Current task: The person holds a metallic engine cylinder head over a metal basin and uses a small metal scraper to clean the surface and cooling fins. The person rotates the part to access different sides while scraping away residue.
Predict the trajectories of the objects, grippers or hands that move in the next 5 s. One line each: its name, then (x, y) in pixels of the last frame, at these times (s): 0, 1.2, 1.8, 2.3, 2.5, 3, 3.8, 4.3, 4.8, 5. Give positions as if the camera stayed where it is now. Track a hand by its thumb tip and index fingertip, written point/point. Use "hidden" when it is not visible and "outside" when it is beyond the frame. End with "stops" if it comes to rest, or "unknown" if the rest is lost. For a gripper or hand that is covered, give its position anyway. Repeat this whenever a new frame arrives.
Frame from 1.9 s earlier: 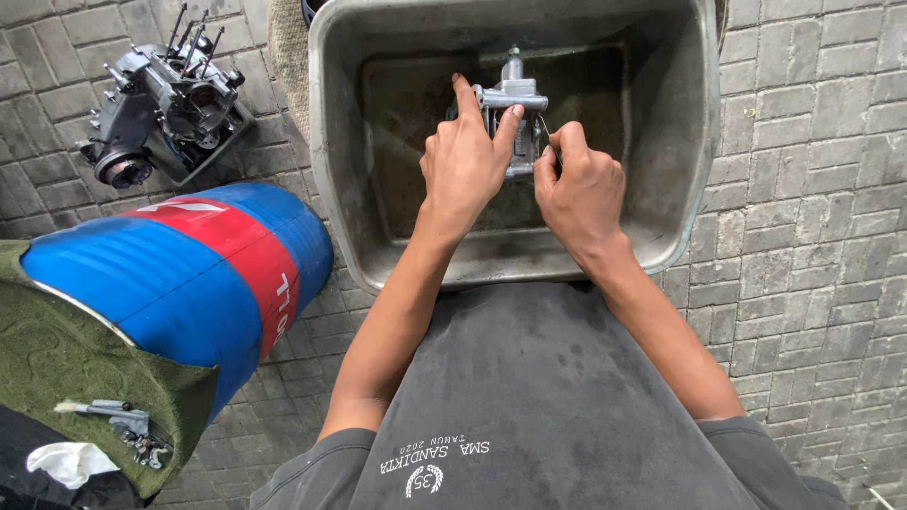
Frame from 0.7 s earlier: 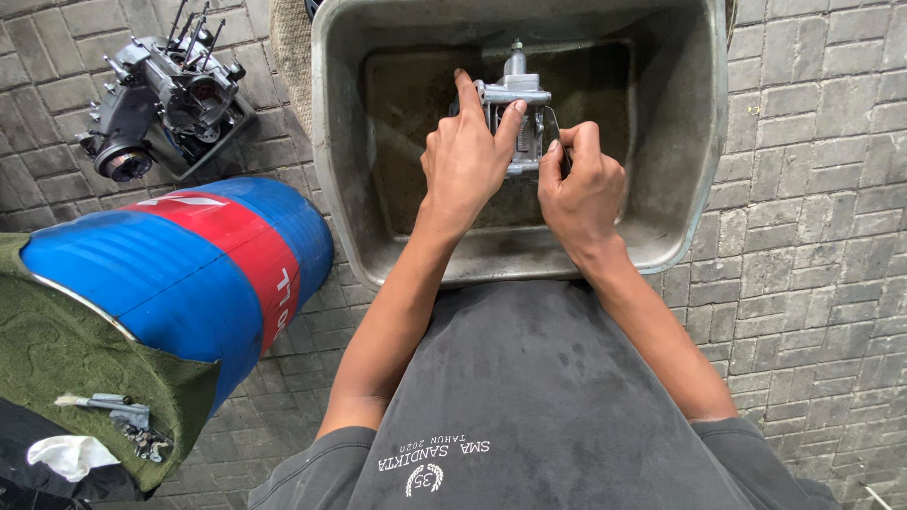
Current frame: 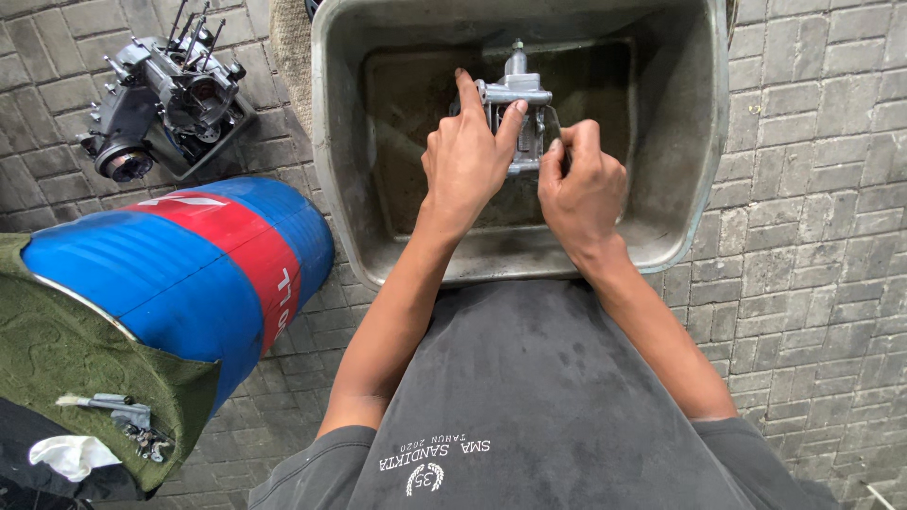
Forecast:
silver engine cylinder head: (512, 116) (502, 141) (516, 138) (517, 138) (518, 137) (517, 137) (514, 145) stops
small flat metal scraper: (558, 137) (547, 197) (568, 191) (566, 193) (567, 197) (567, 197) (557, 202) stops
left hand: (519, 103)/(459, 72) (511, 135)/(473, 72) (542, 139)/(501, 75) (545, 137)/(504, 79) (545, 137)/(504, 79) (543, 137)/(503, 78) (548, 159)/(495, 103) (554, 164)/(499, 110) stops
right hand: (561, 145)/(566, 143) (541, 203)/(550, 201) (568, 195)/(560, 183) (566, 195)/(560, 185) (565, 198)/(560, 187) (564, 197)/(558, 190) (567, 210)/(557, 198) (563, 213)/(563, 216) stops

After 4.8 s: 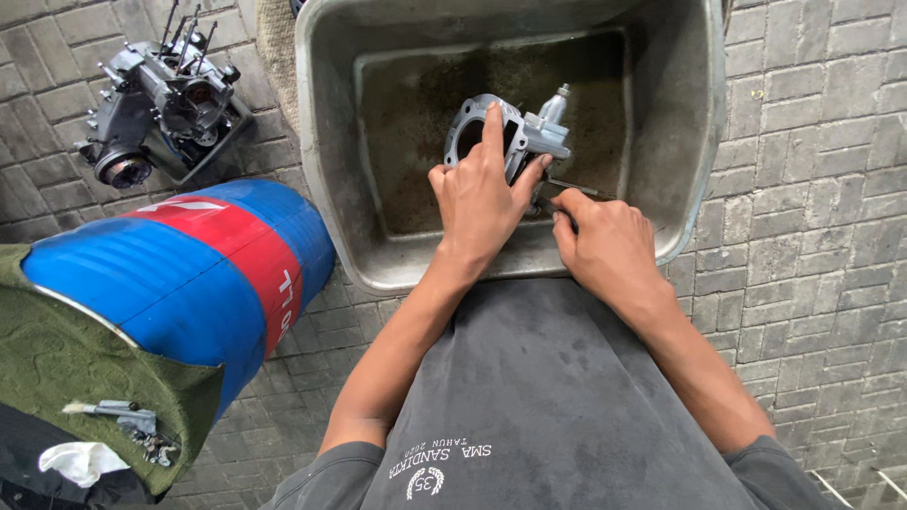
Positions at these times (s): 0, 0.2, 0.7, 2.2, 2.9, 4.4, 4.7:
left hand: (549, 162)/(492, 107) (549, 160)/(492, 107) (544, 158)/(489, 105) (557, 173)/(507, 112) (549, 163)/(496, 106) (532, 154)/(485, 97) (530, 154)/(484, 97)
right hand: (560, 215)/(557, 214) (560, 212)/(557, 208) (557, 213)/(549, 202) (557, 218)/(562, 220) (564, 211)/(557, 204) (551, 195)/(555, 203) (554, 196)/(556, 202)

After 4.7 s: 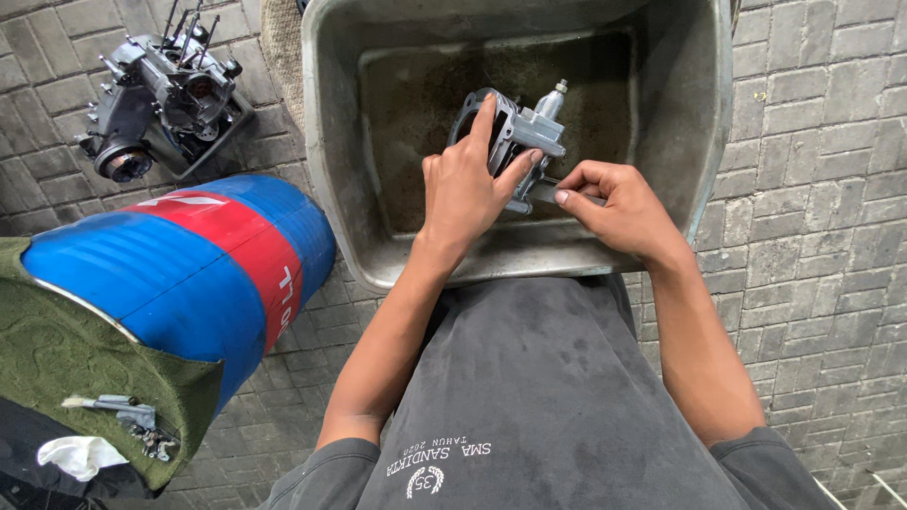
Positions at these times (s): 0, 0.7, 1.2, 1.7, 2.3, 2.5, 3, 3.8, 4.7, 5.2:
small flat metal scraper: (557, 194) (549, 202) (549, 203) (547, 208) (547, 206) (547, 204) (546, 208) (548, 206) (572, 192) (569, 143)
left hand: (535, 155)/(489, 97) (545, 161)/(498, 99) (544, 159)/(497, 98) (545, 159)/(501, 100) (551, 166)/(515, 104) (551, 165)/(516, 104) (550, 164)/(514, 100) (550, 163)/(513, 100) (541, 154)/(504, 94) (527, 142)/(487, 92)
right hand: (558, 197)/(561, 203) (557, 211)/(557, 205) (564, 205)/(570, 209) (558, 211)/(564, 209) (563, 209)/(565, 207) (566, 205)/(572, 207) (561, 212)/(560, 207) (556, 212)/(557, 205) (568, 199)/(576, 198) (553, 165)/(561, 140)

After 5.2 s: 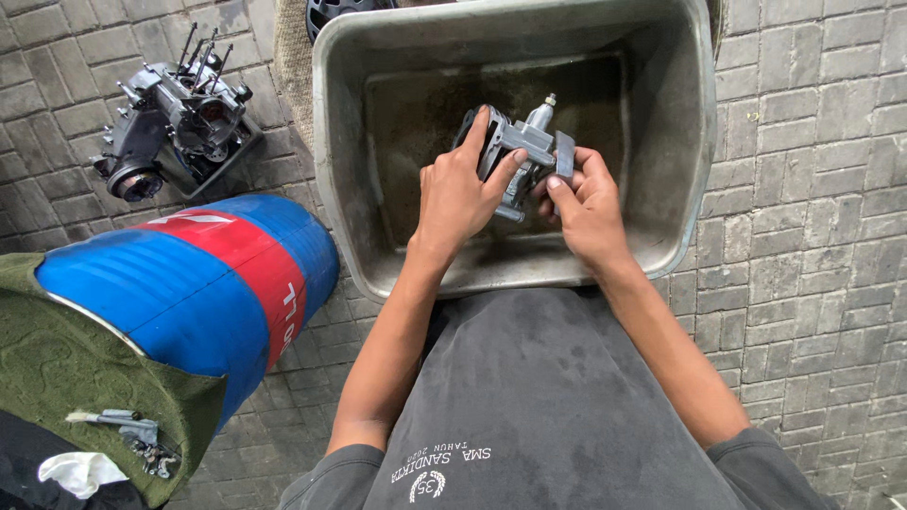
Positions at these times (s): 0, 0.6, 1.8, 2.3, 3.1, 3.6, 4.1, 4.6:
small flat metal scraper: (564, 159) (557, 157) (540, 176) (554, 180) (536, 183) (535, 182) (530, 182) (526, 177)
left hand: (523, 157)/(485, 111) (525, 160)/(489, 113) (521, 159)/(484, 115) (520, 155)/(484, 113) (520, 151)/(485, 115) (516, 151)/(485, 114) (505, 145)/(477, 114) (504, 144)/(478, 116)
right hand: (550, 179)/(556, 156) (520, 201)/(552, 153) (513, 204)/(527, 207) (549, 198)/(554, 211) (523, 210)/(536, 218) (521, 209)/(534, 214) (519, 207)/(518, 214) (513, 200)/(528, 210)

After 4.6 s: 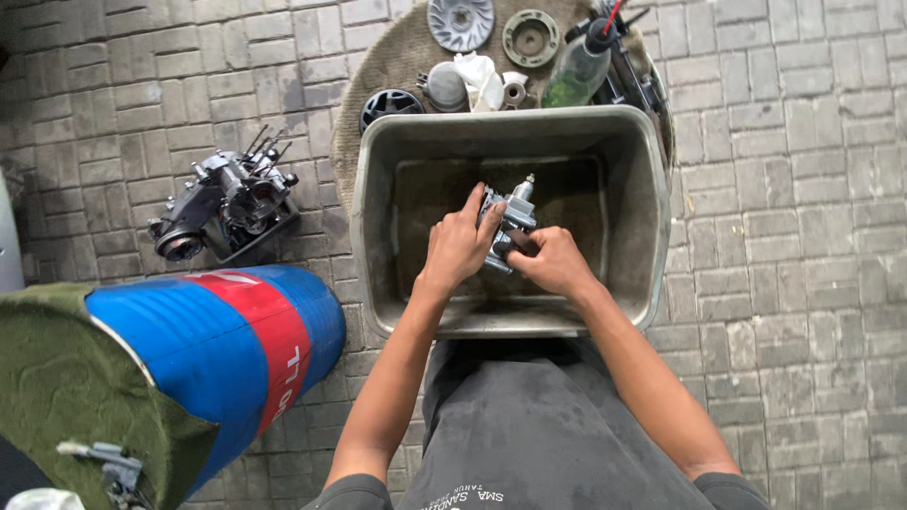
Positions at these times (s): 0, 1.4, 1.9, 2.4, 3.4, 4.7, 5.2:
small flat metal scraper: (522, 241) (543, 258) (553, 242) (559, 238) stops
left hand: (502, 205)/(485, 189) (490, 190)/(469, 185) (513, 196)/(492, 186) (515, 202)/(488, 198) (517, 201)/(485, 200) (528, 209)/(487, 201) (528, 209)/(486, 199)
right hand: (509, 258)/(522, 269) (547, 270)/(538, 272) (558, 254)/(553, 249) (569, 243)/(563, 254) (566, 240)/(563, 256) (570, 245)/(580, 257) (570, 242)/(581, 254)

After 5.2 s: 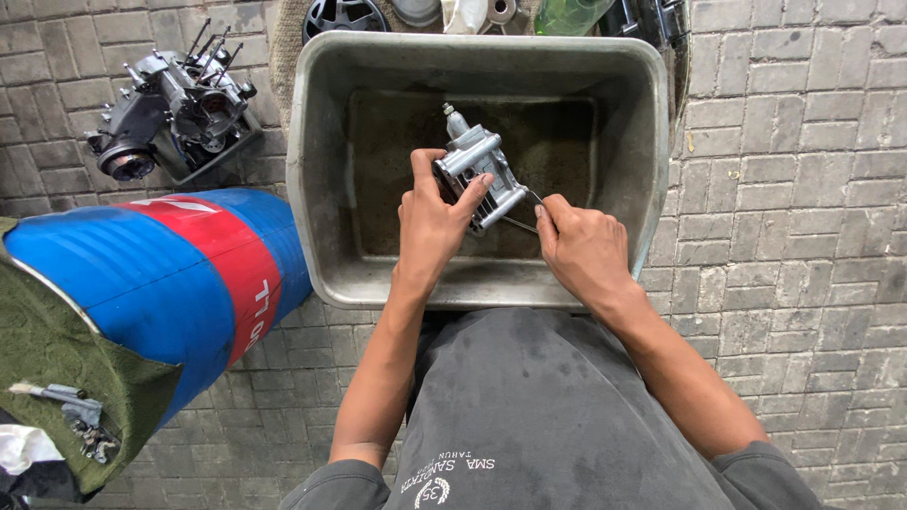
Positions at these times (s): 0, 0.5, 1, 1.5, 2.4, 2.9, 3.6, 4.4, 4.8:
small flat metal scraper: (536, 198) (536, 194) (545, 197) (534, 181) (529, 178) (535, 186) (535, 190) (549, 202) (538, 191)
right hand: (542, 211)/(553, 224) (541, 208)/(553, 220) (550, 211)/(562, 223) (546, 188)/(560, 204) (542, 179)/(560, 199) (546, 194)/(566, 206) (545, 200)/(562, 213) (555, 213)/(565, 223) (545, 202)/(554, 211)

